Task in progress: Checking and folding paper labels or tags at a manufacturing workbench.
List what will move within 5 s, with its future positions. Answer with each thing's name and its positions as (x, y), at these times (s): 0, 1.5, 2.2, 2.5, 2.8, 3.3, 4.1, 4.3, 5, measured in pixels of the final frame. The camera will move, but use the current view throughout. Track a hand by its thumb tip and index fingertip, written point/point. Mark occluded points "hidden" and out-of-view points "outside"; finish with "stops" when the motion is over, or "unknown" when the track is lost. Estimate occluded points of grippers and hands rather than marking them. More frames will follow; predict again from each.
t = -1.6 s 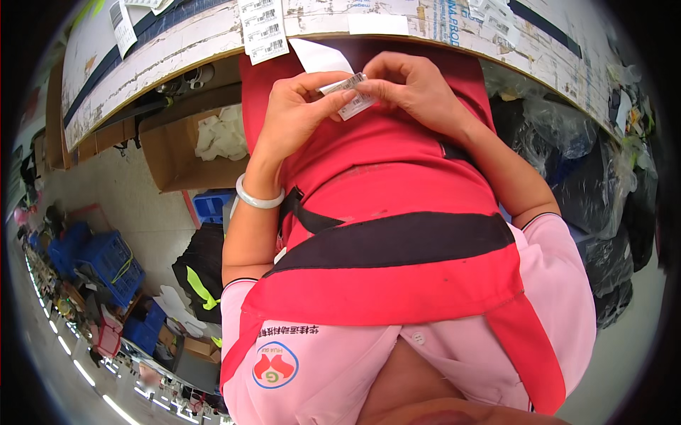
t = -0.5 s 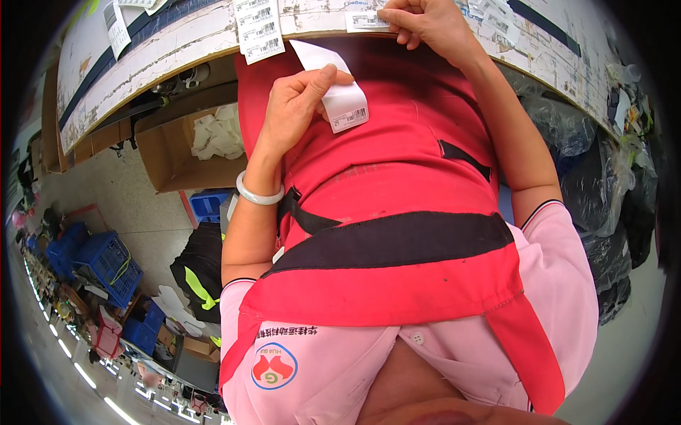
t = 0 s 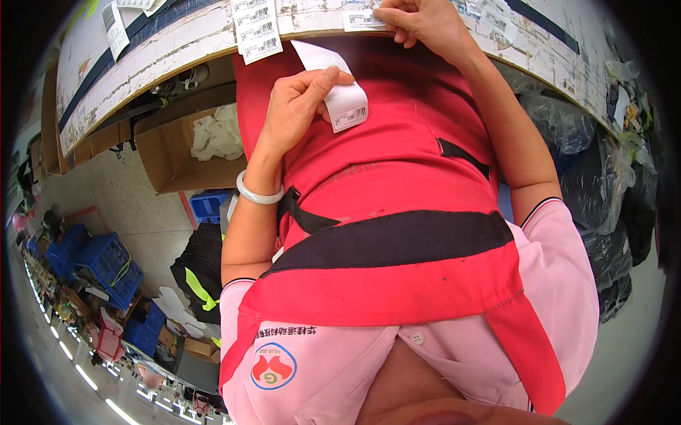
small barcode sticker: (349, 118) (352, 99) (373, 29) (371, 18) (365, 19) (365, 19) (363, 20) (363, 19) (488, 10)
left hand: (333, 71)/(350, 80) (343, 71)/(352, 63) (333, 71)/(352, 85) (328, 68)/(350, 84) (330, 70)/(350, 84) (335, 72)/(351, 84) (335, 76)/(349, 83) (335, 75)/(349, 82) (322, 82)/(335, 84)
right hand: (382, 10)/(385, 18) (373, 90)/(372, 93) (388, 29)/(386, 32) (391, 7)/(391, 13) (386, 11)/(388, 18) (384, 11)/(386, 17) (380, 12)/(383, 19) (381, 11)/(384, 20) (488, 18)/(498, 20)

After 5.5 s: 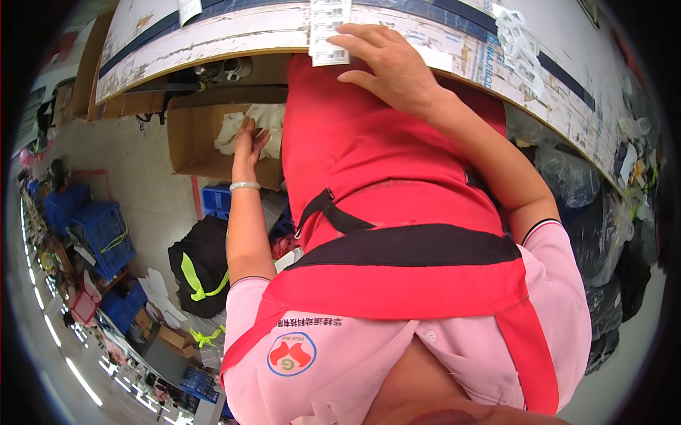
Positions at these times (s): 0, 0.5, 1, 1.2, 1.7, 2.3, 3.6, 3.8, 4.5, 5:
white barcode label backing strip: (331, 29) (317, 25) (320, 86) (326, 96) (372, 98) (390, 91) (387, 95) (387, 97) (389, 101) (391, 103)
small barcode sticker: hidden hidden hidden hidden (369, 74) (386, 81) (415, 58) (414, 58) (412, 57) (490, 52)
left hand: (253, 121)/(255, 119) (266, 104)/(271, 97) (339, 82)/(352, 83) (332, 67)/(347, 69) (377, 78)/(382, 82) (390, 78)/(391, 73) (385, 86)/(389, 88) (386, 88)/(389, 89) (386, 90)/(390, 91) (380, 92)/(384, 94)
right hand: (347, 72)/(334, 38) (343, 45)/(340, 39) (362, 113)/(365, 110) (364, 127)/(365, 124) (401, 72)/(392, 77) (397, 90)/(386, 97) (431, 54)/(430, 58) (430, 53)/(429, 59) (428, 51)/(430, 62) (505, 58)/(501, 61)

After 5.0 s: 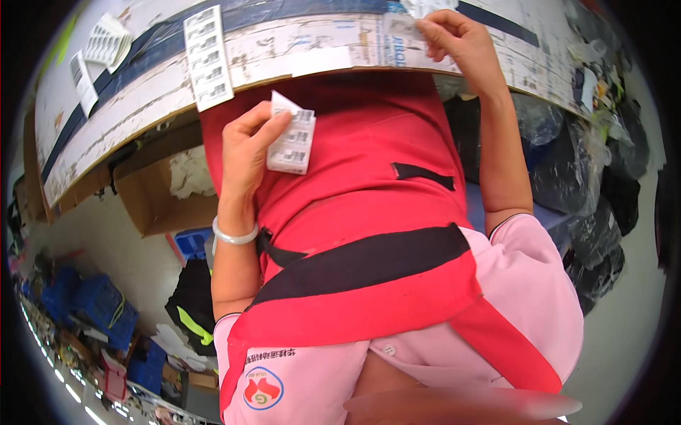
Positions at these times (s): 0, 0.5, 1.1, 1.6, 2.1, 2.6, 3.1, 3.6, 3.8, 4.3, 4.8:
small barcode sticker: (403, 24) (451, 22) hidden hidden hidden hidden hidden hidden hidden hidden hidden
small barcode sticker: (298, 115) (309, 105) (296, 106) (324, 56) (316, 59) (314, 59) (343, 41) (452, 23) hidden hidden hidden
small barcode sticker: hidden hidden (296, 126) (285, 125) (285, 126) (286, 127) (283, 129) (280, 122) (287, 117) (286, 115) (307, 36)
left hand: (286, 115)/(292, 115) (292, 110)/(300, 108) (279, 96)/(293, 103) (263, 90)/(280, 95) unknown
right hand: (422, 26)/(420, 30) (435, 32)/(449, 28) (318, 108)/(320, 104) (343, 46)/(344, 52) (335, 47)/(338, 53) (331, 47)/(336, 54) (372, 33)/(371, 41) (442, 28)/(451, 22) (327, 95)/(326, 94) (313, 115)/(311, 118) (329, 54)/(328, 46)

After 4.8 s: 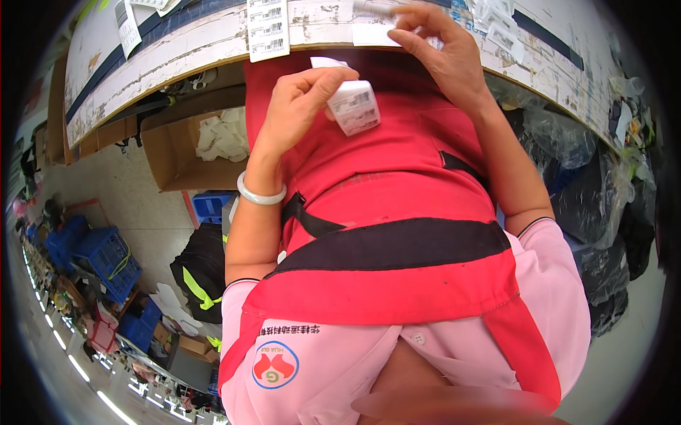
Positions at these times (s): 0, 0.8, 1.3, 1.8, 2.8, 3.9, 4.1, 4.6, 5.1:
small barcode sticker: (375, 10) (374, 19) hidden hidden (378, 33) (374, 33) (373, 33) (500, 25) hidden
left hand: (343, 76)/(356, 80) (343, 80)/(352, 76) (347, 83)/(354, 79) (348, 85)/(356, 81) (342, 78)/(353, 79) (345, 82)/(356, 81) (345, 81)/(357, 81) (346, 99)/(355, 86) (345, 83)/(353, 73)
right hand: (394, 29)/(393, 22) (378, 49)/outside (403, 51)/(396, 5) (372, 52)/(363, 6) (395, 28)/(395, 30) (389, 28)/(390, 32) (387, 28)/(388, 31) (506, 32)/(505, 33) (400, 80)/(397, 78)

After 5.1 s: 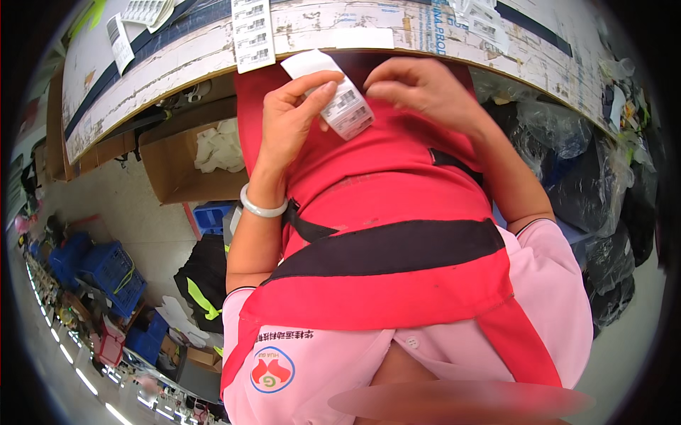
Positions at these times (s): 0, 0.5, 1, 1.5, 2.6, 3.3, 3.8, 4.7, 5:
white barcode label backing strip: (331, 95) (335, 97) (335, 108) (336, 108) (339, 112) (326, 89) (330, 102) stops
small barcode sticker: hidden (337, 91) (362, 36) (360, 36) (487, 26) hidden hidden hidden hidden
small barcode sticker: hidden hidden (346, 126) (346, 125) (346, 128) (332, 94) (370, 34) (360, 37) (359, 37)
small barcode sticker: hidden hidden (354, 143) (354, 144) (354, 146) (348, 114) (345, 133) stops
left hand: (332, 88)/(339, 78) (333, 93)/(346, 91) (312, 73)/(337, 87) (319, 76)/(339, 87) (339, 106)/(345, 89) (339, 102)/(342, 89) (317, 80)/(339, 94) (327, 87)/(344, 93) (329, 87)/(345, 94)
right hand: (385, 82)/(383, 80) (361, 80)/(357, 76) (379, 29)/(379, 35) (377, 28)/(379, 35) (485, 30)/(492, 31) (355, 94)/(355, 96) (388, 26)/(389, 32) (379, 30)/(381, 35) (378, 31)/(380, 36)

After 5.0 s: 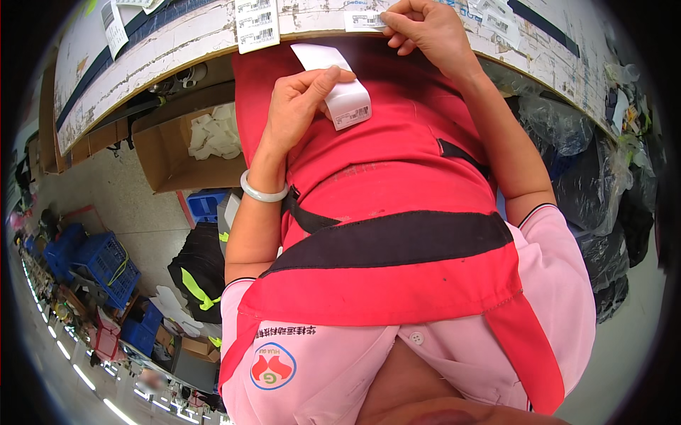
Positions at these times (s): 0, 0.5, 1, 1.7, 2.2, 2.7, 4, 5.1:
white barcode label backing strip: (338, 85) (340, 84) (345, 75) (324, 68) (329, 78) (333, 82) (250, 101) hidden
white barcode label backing strip: (256, 22) (256, 22) (256, 22) (256, 22) (256, 22) (256, 22) (256, 22) (241, 107)
small barcode sticker: (367, 20) (417, 19) (495, 17) hidden hidden hidden hidden hidden
small barcode sticker: (352, 117) (353, 116) (375, 102) (355, 83) (368, 19) (367, 19) (500, 21) hidden
left hand: (334, 71)/(351, 78) (331, 75)/(347, 77) (357, 87)/(365, 74) (344, 84)/(353, 87) (326, 66)/(344, 80) (330, 71)/(346, 81) (243, 98)/(241, 77) (248, 60)/(266, 54)
right hand: (388, 15)/(389, 20) (438, 16)/(433, 20) (491, 28)/(500, 33) (373, 67)/(371, 66) (389, 11)/(390, 17) (387, 11)/(389, 17) (500, 25)/(512, 20) (289, 147)/(280, 136)

